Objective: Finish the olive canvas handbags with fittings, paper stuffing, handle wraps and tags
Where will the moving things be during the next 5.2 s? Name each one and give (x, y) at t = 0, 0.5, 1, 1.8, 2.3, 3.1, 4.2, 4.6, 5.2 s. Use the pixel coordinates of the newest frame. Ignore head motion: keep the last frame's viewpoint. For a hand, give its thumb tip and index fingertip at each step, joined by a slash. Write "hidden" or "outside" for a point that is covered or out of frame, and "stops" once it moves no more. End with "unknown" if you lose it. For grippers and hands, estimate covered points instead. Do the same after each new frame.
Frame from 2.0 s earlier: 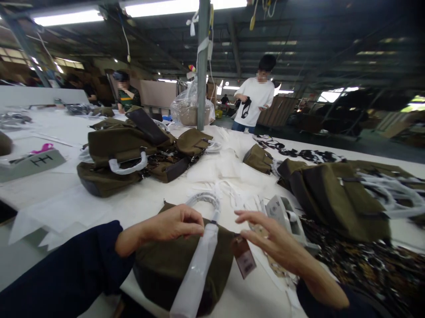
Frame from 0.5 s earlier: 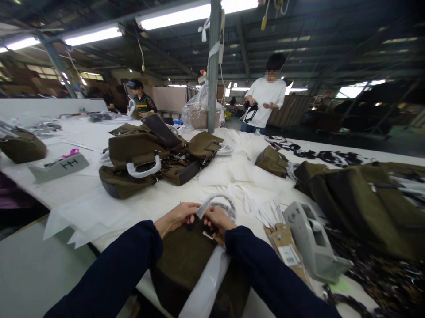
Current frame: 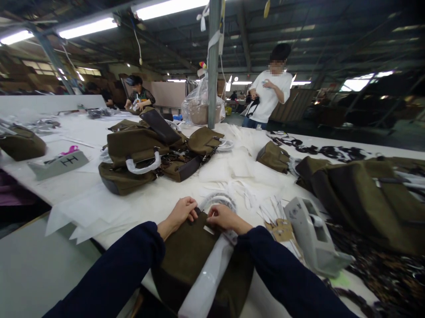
olive canvas handbag: (201, 265) (196, 241) stops
brown barcode hang tag: (212, 232) (204, 229) (191, 228) hidden hidden (192, 226) stops
left hand: (200, 203)/(197, 206) (197, 200)/(194, 202) (200, 208)/(197, 210) (207, 228)/(208, 228) (207, 230)/(209, 228) (198, 216)/(197, 217) (199, 210)/(197, 215) (200, 211)/(198, 216) (201, 214)/(197, 215)
right hand: (209, 221)/(210, 219) (206, 215)/(202, 212) (206, 225)/(205, 224) (205, 204)/(204, 208) (204, 206)/(204, 211) (204, 204)/(203, 211) (201, 212)/(202, 215) stops

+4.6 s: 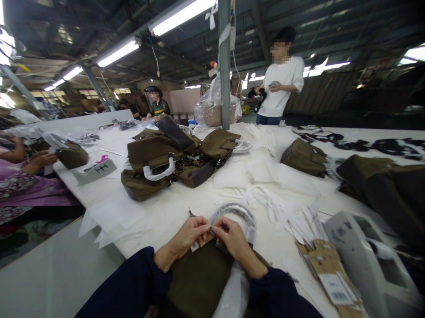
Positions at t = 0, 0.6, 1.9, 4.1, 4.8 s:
olive canvas handbag: (207, 283) (207, 283) (211, 300) (249, 312) outside
left hand: (212, 225)/(209, 229) (212, 228)/(209, 228) (185, 241)/(186, 233) (189, 261)/(193, 234) (186, 253)/(193, 229)
right hand: (213, 228)/(215, 231) (212, 228)/(215, 232) (275, 310)/(270, 283) (363, 294)/(351, 267) (333, 286)/(313, 276)

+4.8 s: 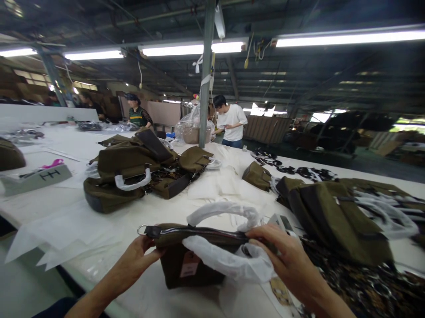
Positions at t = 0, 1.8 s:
olive canvas handbag: (203, 254) (218, 271)
left hand: (168, 246)/(173, 229) (234, 257)/(234, 265)
right hand: (254, 241)/(248, 240) (251, 300)/(247, 307)

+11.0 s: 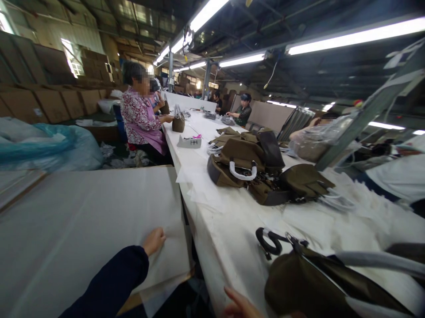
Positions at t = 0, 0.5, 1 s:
large sheet of stuffing paper: (100, 230) (90, 237) hidden
left hand: (167, 235)/(164, 237) (157, 252)/(156, 253) unknown

